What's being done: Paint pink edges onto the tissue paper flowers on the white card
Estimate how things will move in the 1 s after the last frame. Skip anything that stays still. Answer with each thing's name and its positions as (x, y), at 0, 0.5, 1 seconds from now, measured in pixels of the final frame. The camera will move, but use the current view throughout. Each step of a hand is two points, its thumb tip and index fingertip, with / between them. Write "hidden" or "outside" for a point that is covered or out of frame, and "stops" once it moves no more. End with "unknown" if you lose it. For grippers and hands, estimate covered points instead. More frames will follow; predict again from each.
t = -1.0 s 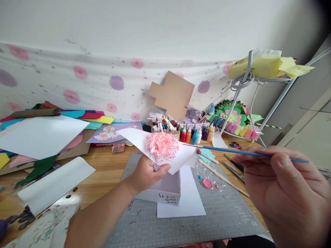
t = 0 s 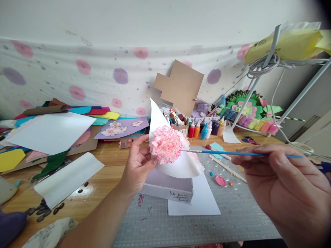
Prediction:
thin blue paintbrush: (242, 154) (236, 154) (223, 155)
right hand: (269, 154)/(262, 151) (254, 157)/(253, 153) (239, 154)/(236, 152)

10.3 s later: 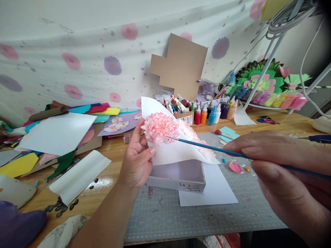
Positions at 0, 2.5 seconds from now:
thin blue paintbrush: (246, 156) (257, 147)
right hand: (246, 170)/(235, 153) (265, 157)/(252, 141)

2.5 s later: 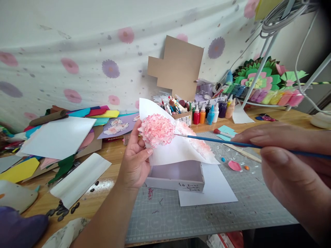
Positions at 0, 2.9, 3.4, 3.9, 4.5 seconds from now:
white card with pink tissue flowers: (170, 138) hidden (171, 148) (172, 152) (173, 153)
thin blue paintbrush: (251, 145) (266, 152) (259, 154) (245, 158) (243, 158)
right hand: (258, 155)/(245, 140) (263, 144)/(264, 149) unknown

